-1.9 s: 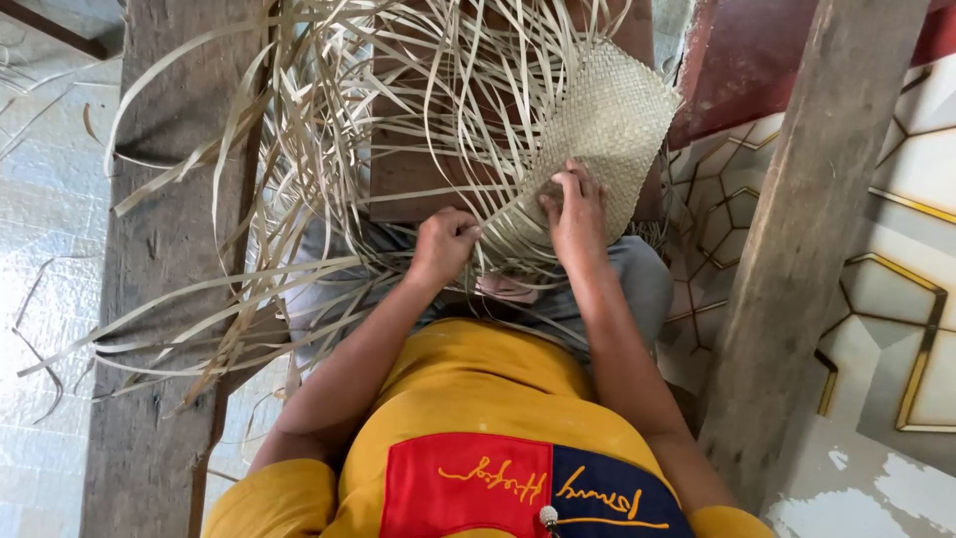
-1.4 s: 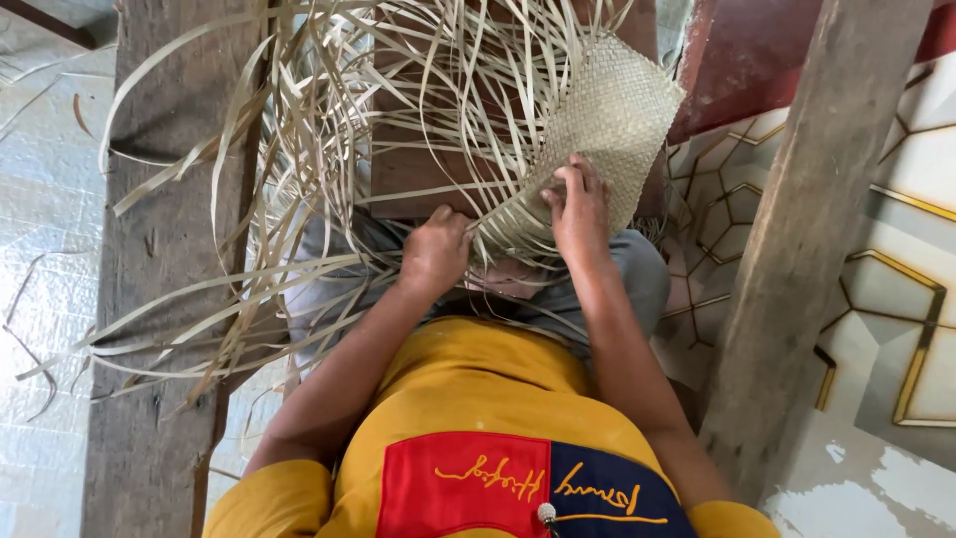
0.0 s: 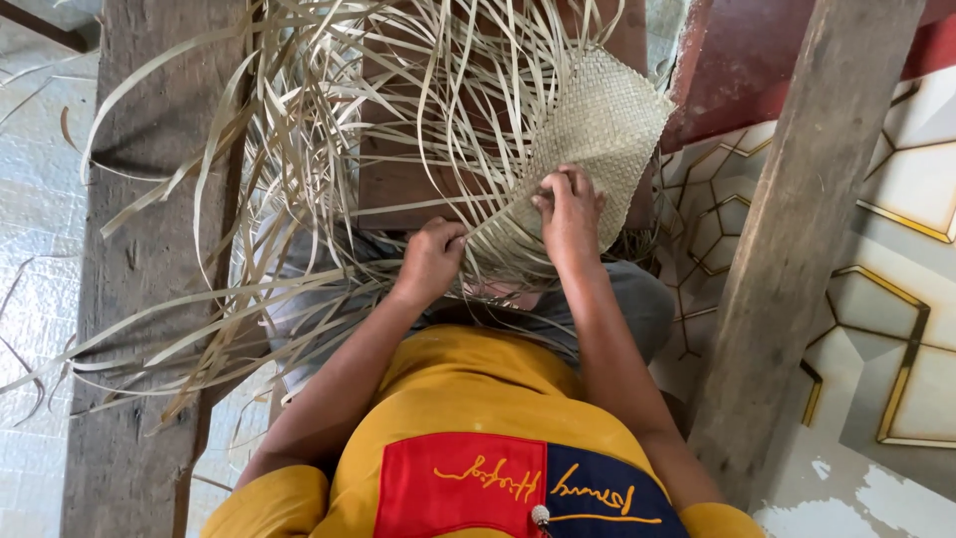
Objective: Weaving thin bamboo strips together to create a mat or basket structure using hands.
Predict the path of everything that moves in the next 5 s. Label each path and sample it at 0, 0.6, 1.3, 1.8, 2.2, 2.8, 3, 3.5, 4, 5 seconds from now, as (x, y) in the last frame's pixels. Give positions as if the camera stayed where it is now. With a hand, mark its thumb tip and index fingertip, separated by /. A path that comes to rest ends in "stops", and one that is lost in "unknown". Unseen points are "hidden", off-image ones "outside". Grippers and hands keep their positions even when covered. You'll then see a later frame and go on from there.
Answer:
left hand: (464, 242)/(468, 234) (472, 243)/(471, 240) (458, 252)/(460, 251) (472, 246)/(471, 241) (473, 247)/(477, 247) (480, 244)/(479, 251) (477, 243)/(479, 246) (478, 243)/(480, 245) (478, 249)/(479, 245) (481, 239)/(484, 235)
right hand: (536, 194)/(546, 183) (534, 200)/(550, 189) (542, 196)/(561, 170) (540, 196)/(560, 169) (542, 194)/(561, 169) (542, 196)/(559, 168) (529, 208)/(531, 199) (497, 250)/(497, 245) (500, 215)/(498, 236) (517, 257)/(504, 244)

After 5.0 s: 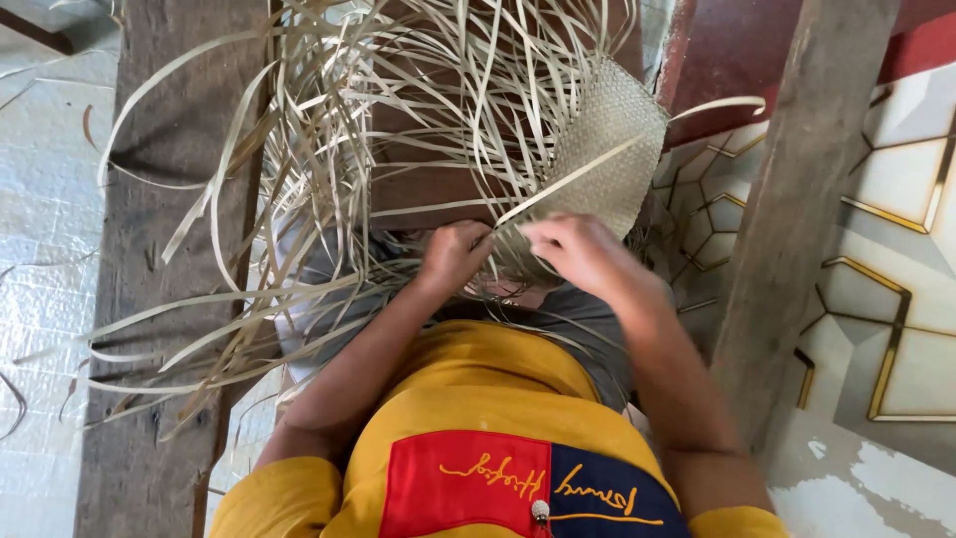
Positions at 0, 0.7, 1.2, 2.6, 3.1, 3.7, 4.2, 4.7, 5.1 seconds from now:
left hand: (493, 238)/(494, 234) (501, 235)/(503, 233) (499, 231)/(503, 227) (504, 228)/(502, 218) (507, 214)/(504, 215) (511, 232)/(499, 238) (499, 232)/(501, 232) (521, 239)/(520, 241) (514, 234)/(514, 225)
right hand: (535, 252)/(522, 240) (510, 257)/(504, 250) (514, 256)/(528, 255) (519, 210)/(514, 213) (534, 255)/(542, 259) (521, 255)/(535, 251) (524, 247)/(524, 253) (545, 208)/(557, 190) (530, 245)/(541, 246)

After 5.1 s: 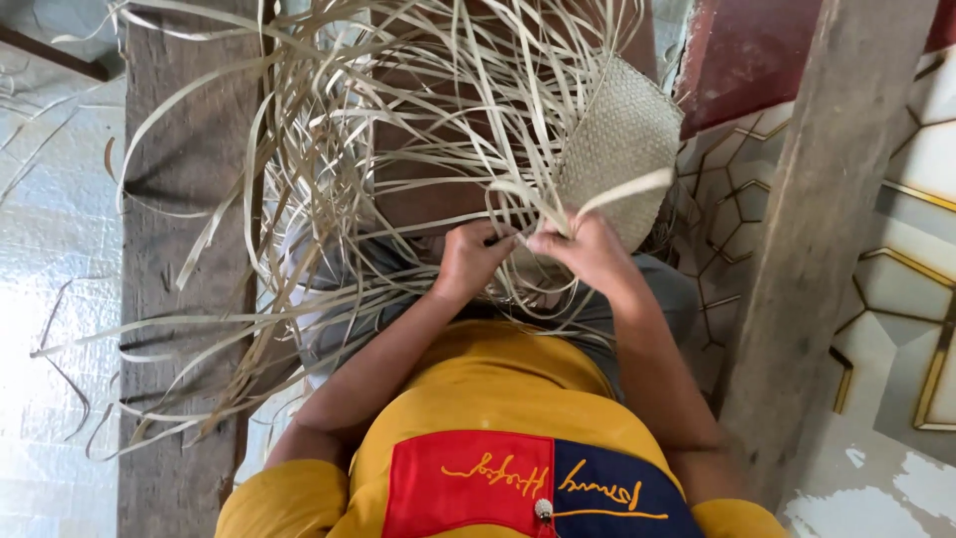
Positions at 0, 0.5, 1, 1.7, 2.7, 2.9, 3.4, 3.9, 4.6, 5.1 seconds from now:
left hand: (516, 240)/(516, 231) (518, 245)/(521, 238) (514, 244)/(519, 239) (530, 263)/(520, 257) (524, 246)/(515, 239) (529, 248)/(519, 241) (535, 263)/(534, 256) (542, 251)/(541, 249) (534, 250)/(532, 246) (536, 247)/(524, 246)
right hand: (528, 254)/(541, 253) (537, 256)/(549, 264) (534, 254)/(533, 264) (508, 226)/(522, 231) (530, 280)/(544, 271) (532, 256)/(539, 253) (528, 241)/(547, 243) (539, 291)/(549, 280) (543, 241)/(543, 241) (550, 226)/(559, 209)

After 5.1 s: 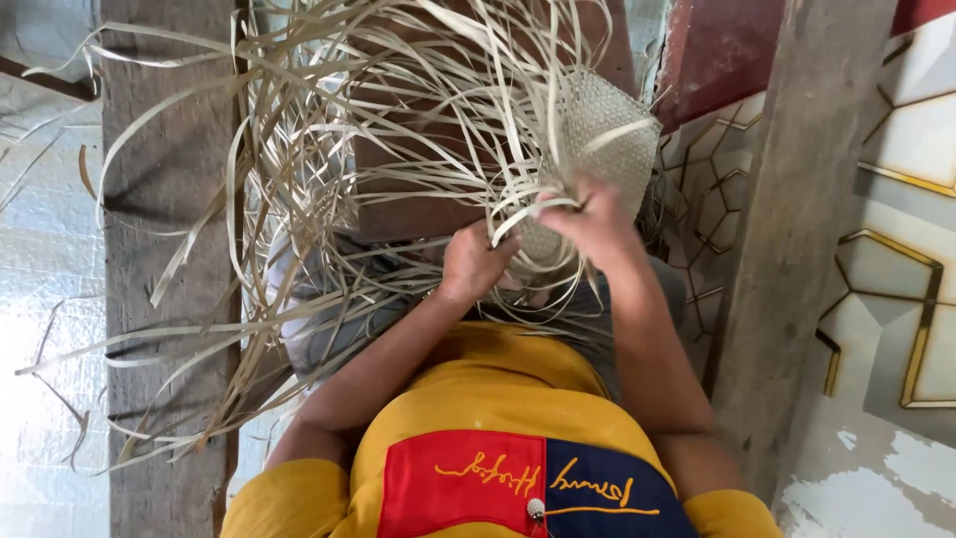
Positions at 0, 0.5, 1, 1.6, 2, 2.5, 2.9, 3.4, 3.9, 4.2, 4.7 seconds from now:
left hand: (522, 242)/(510, 243) (511, 227)/(505, 232) (516, 228)/(511, 221) (497, 81)/(489, 89) (432, 186)/(439, 187) (481, 242)/(483, 238) (434, 279)/(428, 284) (450, 229)/(444, 226) (506, 242)/(521, 219) (523, 237)/(522, 208) (348, 120)/outside
right hand: (532, 220)/(541, 203) (546, 249)/(555, 250) (655, 242)/(654, 238) (538, 292)/(546, 305) (595, 215)/(610, 196) (546, 226)/(540, 203) (539, 231)/(537, 205) (529, 217)/(518, 201) (520, 209)/(532, 207) (525, 217)/(529, 209) (518, 219)/(518, 211)

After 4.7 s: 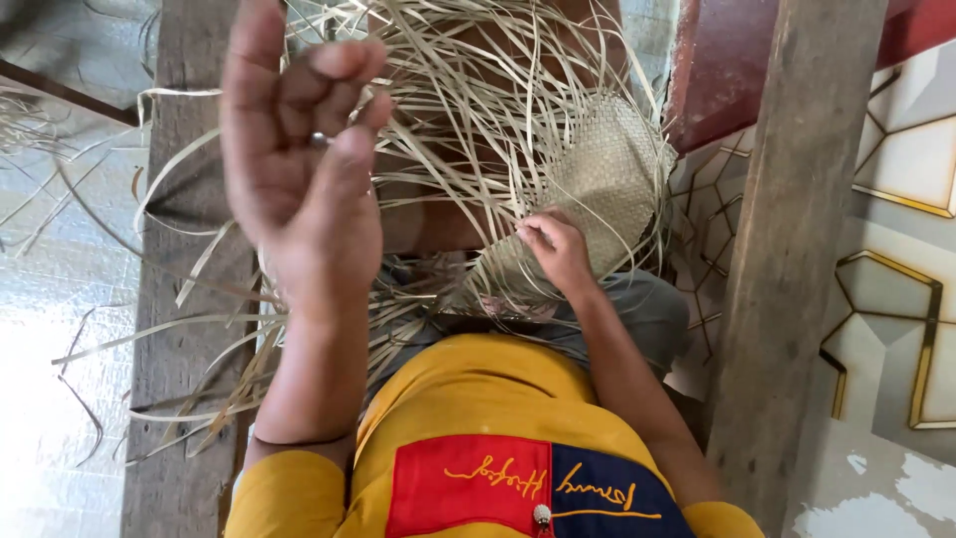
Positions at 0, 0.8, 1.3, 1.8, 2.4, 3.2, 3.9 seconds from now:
left hand: (362, 124)/(264, 13) (407, 167)/(417, 170) (480, 223)/(492, 216) (481, 258)/(479, 251) (477, 263)/(479, 255) (512, 262)/(495, 248) (491, 257)/(484, 252)
right hand: (523, 235)/(523, 227) (525, 235)/(519, 232) (519, 235)/(517, 225) (536, 223)/(540, 213) (549, 221)/(547, 210) (542, 217)/(551, 211) (543, 212)/(551, 211)

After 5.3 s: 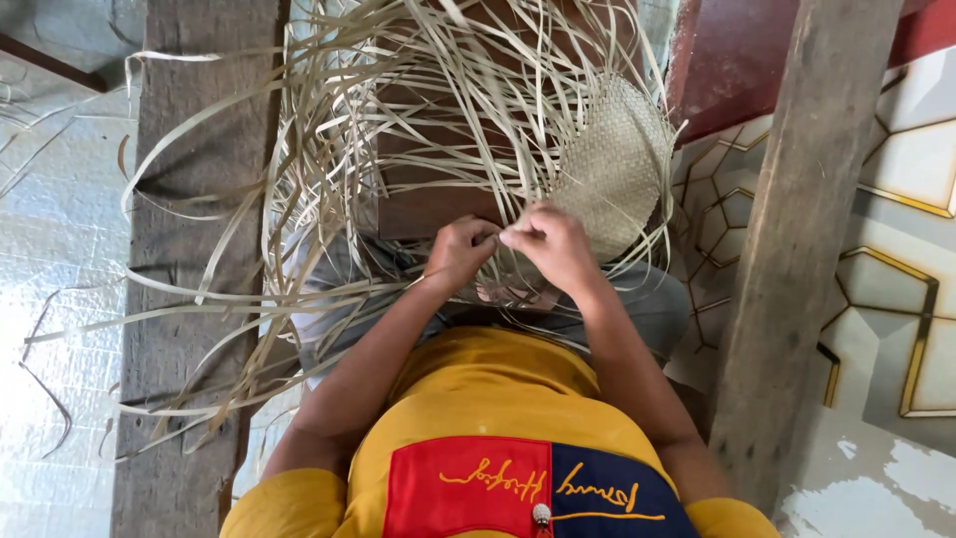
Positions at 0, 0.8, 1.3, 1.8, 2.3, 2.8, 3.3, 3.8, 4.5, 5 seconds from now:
left hand: (498, 240)/(501, 232) (499, 238)/(501, 230) (508, 242)/(509, 232) (513, 231)/(513, 221) (511, 235)/(510, 228) (516, 220)/(515, 214) (519, 222)/(524, 219) (515, 238)/(517, 234) (515, 216)/(505, 241) (522, 223)/(522, 229)
right hand: (502, 240)/(523, 242) (505, 262)/(529, 269) (518, 260)/(518, 250) (518, 209)/(520, 206) (511, 214)/(535, 217) (527, 260)/(539, 262) (533, 247)/(554, 270) (528, 233)/(526, 233) (534, 235)/(541, 240) (535, 241)/(543, 247)

